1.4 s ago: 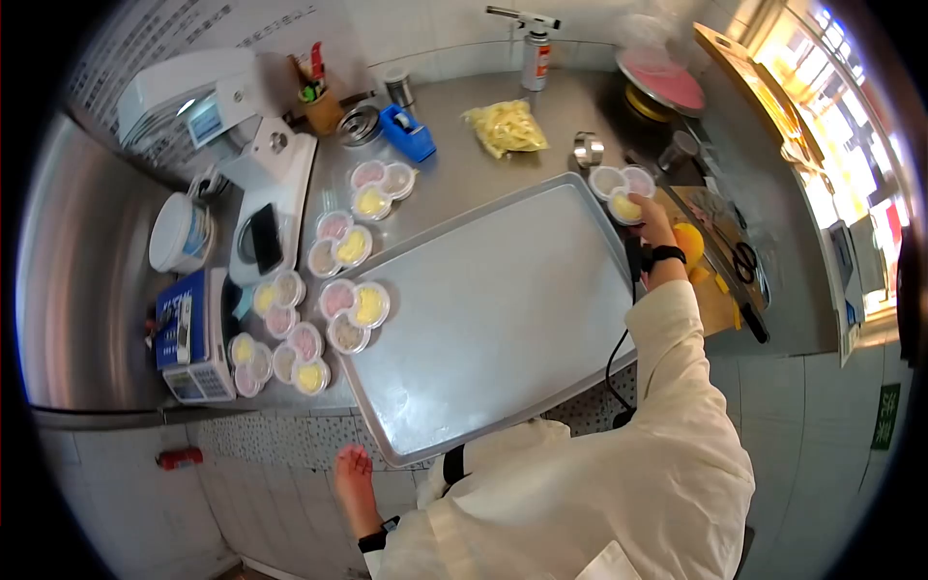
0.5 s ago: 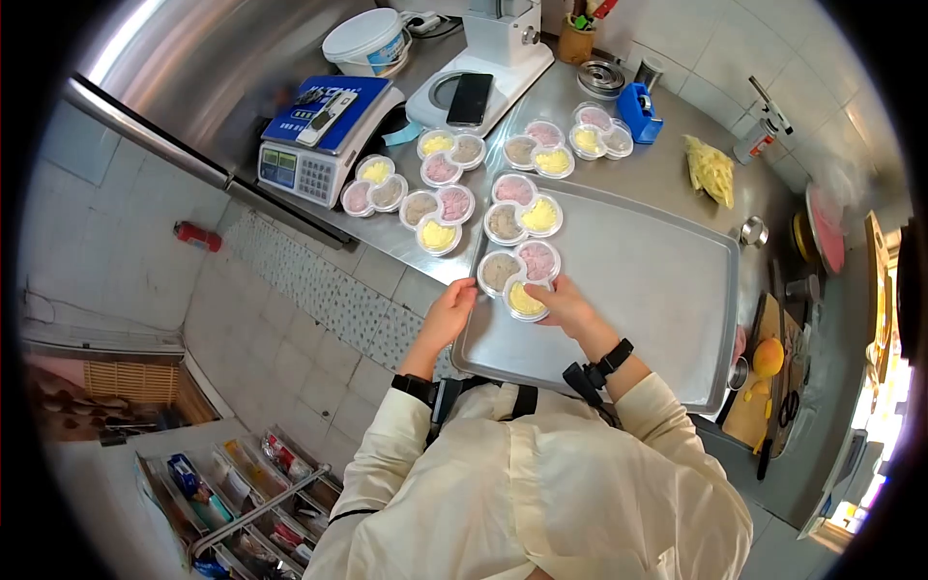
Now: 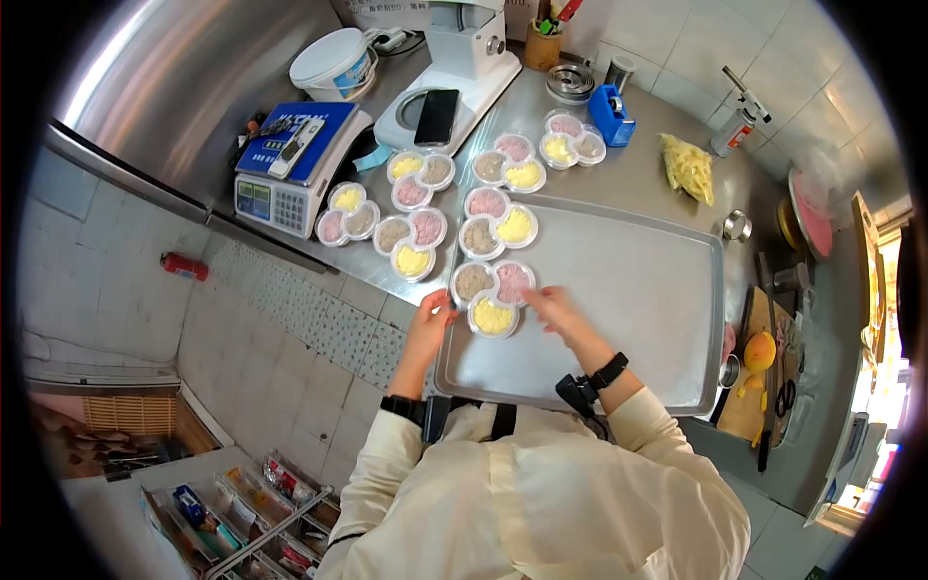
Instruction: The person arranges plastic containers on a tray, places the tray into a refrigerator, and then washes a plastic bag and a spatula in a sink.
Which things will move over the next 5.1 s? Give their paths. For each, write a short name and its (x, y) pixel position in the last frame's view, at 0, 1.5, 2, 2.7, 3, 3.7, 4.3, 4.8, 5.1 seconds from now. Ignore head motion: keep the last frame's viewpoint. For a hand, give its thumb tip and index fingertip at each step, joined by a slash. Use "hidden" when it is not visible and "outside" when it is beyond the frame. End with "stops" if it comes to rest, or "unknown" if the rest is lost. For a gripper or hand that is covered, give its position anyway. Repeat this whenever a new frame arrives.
three-compartment plastic container: (509, 164) (471, 366) (480, 352) stops
left hand: (445, 303)/(446, 289) (435, 373)/(443, 372) (451, 370)/(442, 371) (413, 356)/(421, 367) (425, 365)/(438, 373) (419, 362)/(430, 369) (401, 369)/(411, 372) (394, 374)/(404, 374) (389, 379)/(399, 378)
right hand: (524, 289)/(535, 288) (496, 368)/(495, 358) (505, 348)/(505, 341) (592, 212)/(592, 210) (600, 129)/(604, 136) (595, 143)/(607, 165) (570, 140)/(601, 149) (563, 141)/(598, 152) (567, 136)/(590, 150)

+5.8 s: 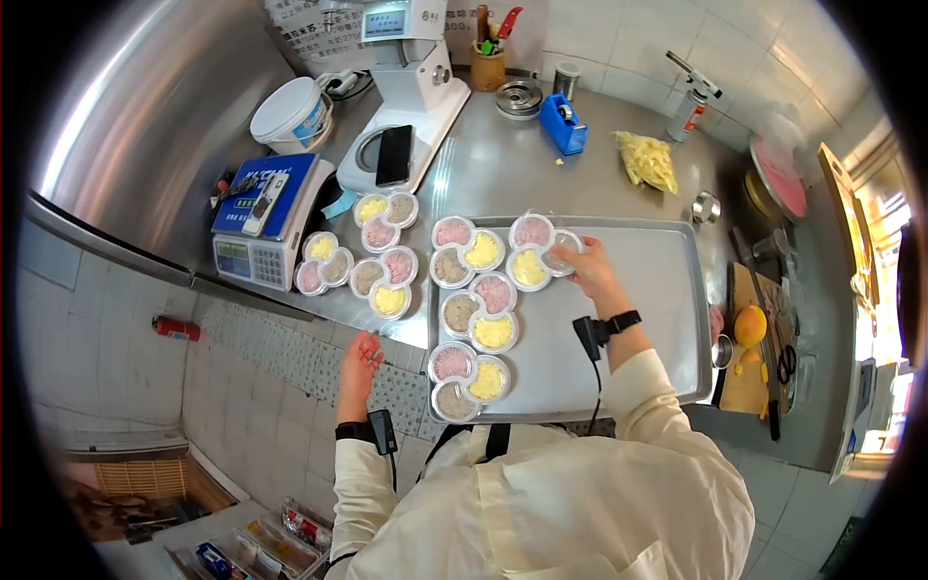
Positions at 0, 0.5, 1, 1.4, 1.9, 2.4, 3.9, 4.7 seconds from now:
three-compartment plastic container: (384, 280) (384, 280) (384, 280) (387, 281) (382, 288) (510, 335) (559, 312) (555, 311)
left hand: (358, 335)/(367, 329) (356, 356)/(363, 351) (356, 349)/(363, 343) (373, 295)/(381, 297) (372, 302)/(371, 300) (483, 352)/(482, 340) (404, 356)/(413, 354) (317, 279)/(330, 285)
right hand: (555, 246)/(580, 236) (549, 252)/(576, 233) (545, 250)/(556, 220) (525, 267)/(518, 238) (546, 251)/(550, 219) (552, 351)/(546, 307) (583, 296)/(600, 279) (632, 294)/(649, 279)

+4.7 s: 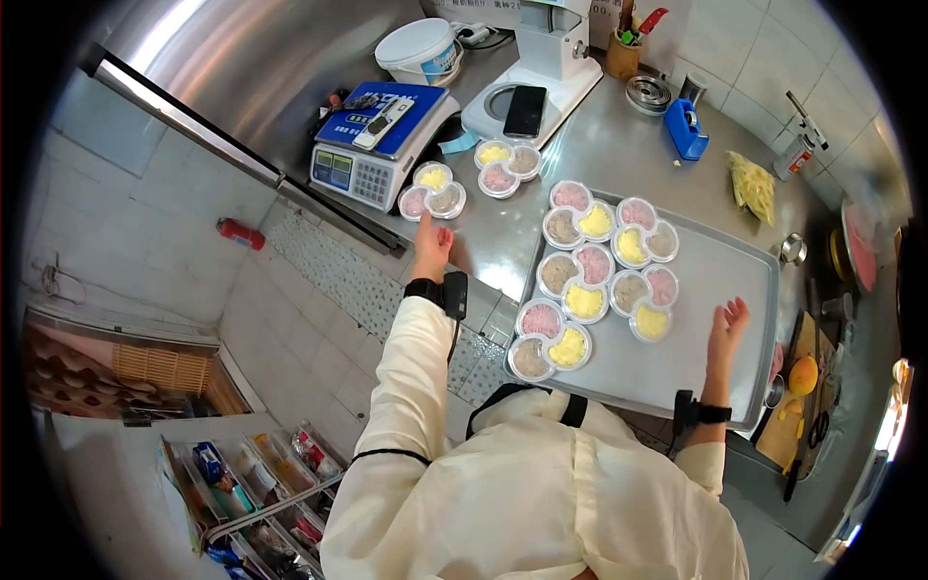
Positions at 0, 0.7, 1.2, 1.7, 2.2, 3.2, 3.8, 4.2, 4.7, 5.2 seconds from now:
three-compartment plastic container: (432, 193) (449, 218) (595, 284) (621, 369) (619, 361) stops
three-compartment plastic container: (506, 165) (506, 165) (506, 165) (506, 165) (506, 165) (488, 181) (664, 293) (723, 261) (695, 255) (699, 252)
left hand: (424, 206)/(434, 216) (446, 238)/(449, 228) (579, 321)/(575, 294) (533, 332)/(541, 332) (475, 280)/(483, 281) (471, 189)/(478, 187) (636, 304)/(634, 292) (579, 281)/(583, 283) (487, 384)/(497, 379) (578, 390)/(583, 379)
right hand: (721, 305)/(737, 295) (712, 358)/(713, 345) (603, 322)/(619, 294) (648, 380)/(655, 354) (648, 363)/(655, 350) (733, 387)/(743, 376) (696, 303)/(698, 280) (744, 266)/(744, 264) (719, 254)/(729, 249) (724, 236)/(724, 228)

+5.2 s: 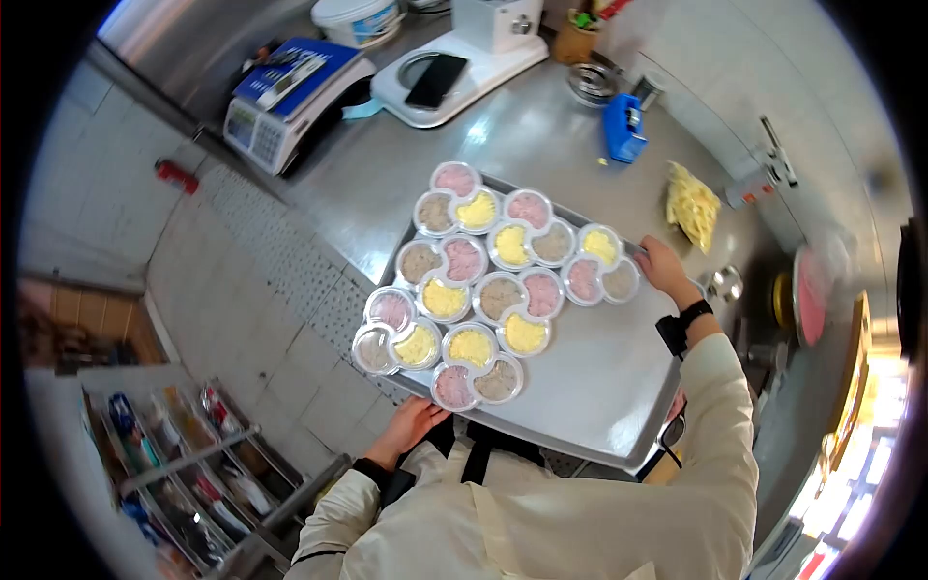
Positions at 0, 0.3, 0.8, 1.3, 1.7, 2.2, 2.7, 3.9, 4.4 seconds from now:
three-compartment plastic container: (441, 274) (431, 274) (334, 313) (215, 477) (129, 268) (131, 132) (161, 100) (224, 89) (228, 90)
three-compartment plastic container: (394, 333) (383, 344) (315, 430) (260, 571) (126, 360) (103, 188) (130, 137) (220, 103) (227, 102)
three-compartment plastic container: (529, 232) (526, 228) (305, 235) (237, 346) (181, 161) (180, 81) (201, 71) (201, 100) (201, 108)
three-compartment plastic container: (521, 307) (518, 304) (459, 264) (332, 451) (198, 244) (161, 139) (180, 125) (198, 165) (202, 172)
three-compartment plastic container: (474, 370) (475, 375) (499, 373) (368, 566) (185, 361) (123, 204) (142, 168) (195, 175) (201, 176)
three-compartment plastic container: (600, 267) (598, 277) (650, 382) (404, 519) (196, 110) (145, 93) (157, 108) (162, 214) (156, 231)
three-compartment plastic container: (455, 200) (444, 192) (311, 261) (164, 369) (131, 193) (157, 84) (196, 57) (234, 47) (236, 47)
large metal tray: (536, 322) (528, 313) (498, 302) (393, 425) (272, 257) (199, 163) (210, 153) (217, 195) (222, 198)
stainless steel refrigerator door: hidden hidden hidden (266, 45) (266, 45) (266, 45) (266, 45) (243, 62) (199, 107)
left hand: (428, 394)/(439, 382) (427, 400)/(434, 389) (424, 543)/(425, 518) outside/(434, 579) (172, 419)/(182, 401) (113, 222)/(122, 217) (137, 178)/(144, 178) (243, 31)/(251, 31) (173, 126)/(179, 120)
right hand: (640, 254)/(642, 245) (631, 243)/(633, 240) (575, 186)/(579, 181) (542, 147)/(547, 136) (324, 85)/(337, 77) (251, 49)/(264, 45) (241, 73)/(251, 73) (163, 189)/(156, 200) (166, 203)/(158, 215)

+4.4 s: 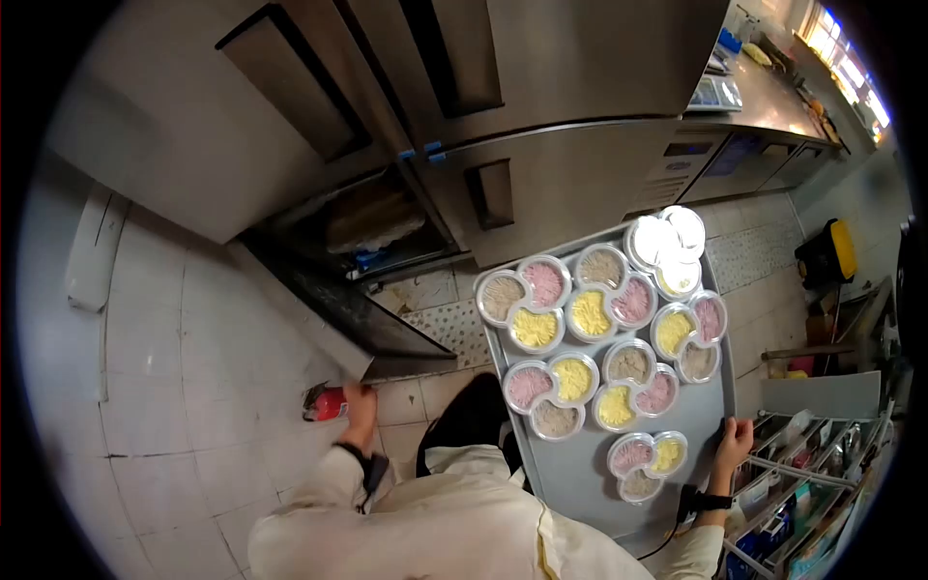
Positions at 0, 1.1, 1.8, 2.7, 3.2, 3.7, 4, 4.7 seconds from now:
three-compartment plastic container: (606, 293) (607, 303) (624, 304) (638, 311) (641, 339) (641, 321) (638, 323) hidden
three-compartment plastic container: (526, 302) (545, 325) (568, 321) (583, 330) (590, 366) (576, 344) (569, 337) (585, 395)
three-compartment plastic container: (692, 335) (677, 318) (683, 332) (690, 341) (698, 341) (697, 340) (695, 346) (679, 356)
three-compartment plastic container: (634, 386) (651, 376) (647, 384) (643, 386) (652, 390) stops
three-compartment plastic container: (551, 394) (585, 399) (590, 396) (589, 394) (591, 417) (585, 411) (582, 405) (583, 394)
three-compartment plastic container: (647, 464) (667, 487) (657, 469) (647, 458) (646, 450) stops
three-compartment plastic container: (668, 248) (642, 258) (666, 265) (689, 288) (691, 294) (694, 301) (692, 304) (682, 318)
large metal tray: (616, 389) (634, 387) (642, 401) (644, 409) (649, 418) (643, 413) (643, 411) (631, 409)
stainless steel refrigerator door: (341, 322) (533, 515) stops
left hand: (379, 376)/(371, 360) (537, 391)/(558, 381) (535, 388)/(546, 377) (523, 378)/(535, 368) (575, 544)/(589, 521) (583, 542)/(587, 522) (580, 542)/(583, 523) (580, 541)/(577, 523)
right hand: (733, 413)/(733, 425) (726, 362)/(727, 368) (719, 385)/(720, 393) (720, 399)/(719, 407) (724, 390)/(724, 397) (721, 391)/(722, 400) (721, 396)/(722, 402) (610, 415)/(596, 393)

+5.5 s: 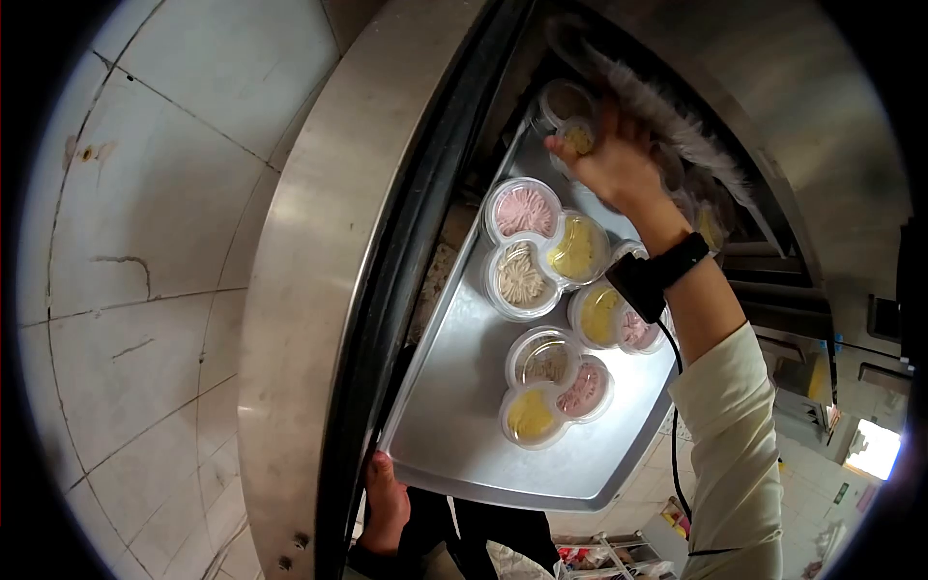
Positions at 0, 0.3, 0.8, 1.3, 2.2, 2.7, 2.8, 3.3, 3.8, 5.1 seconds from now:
three-compartment plastic container: (579, 117) (578, 120) (577, 121) (559, 127) hidden hidden hidden hidden hidden hidden
three-compartment plastic container: (615, 307) (614, 309) (615, 307) (618, 285) (641, 232) (636, 167) (650, 161) hidden hidden hidden
three-compartment plastic container: (539, 246) (540, 248) (539, 246) (543, 224) (574, 153) (582, 123) (587, 118) hidden hidden hidden
three-compartment plastic container: (552, 387) (553, 388) (552, 389) (568, 372) (597, 292) (615, 235) (619, 225) (644, 167) hidden hidden
large metal tray: (573, 307) (574, 308) (573, 308) (565, 293) (588, 251) (595, 221) (598, 212) (633, 195) hidden hidden
left hand: (375, 455)/(385, 434) (374, 454)/(393, 439) (373, 458)/(388, 434) (385, 453)/(414, 442) (406, 374)/(430, 361) (432, 309)/(451, 298) (439, 299)/(458, 286) (528, 177)/(554, 172) (602, 246)/(595, 261) (813, 478)/(812, 482)
right hand: (563, 135)/(613, 91) (571, 128)/(620, 92) (569, 119)/(607, 97) (562, 101)/(585, 104) (583, 179)/(572, 135) (641, 223)/(647, 156) (664, 273)/(674, 195) (673, 447)/(671, 428) (649, 576)/(656, 563) (705, 579)/(700, 579)

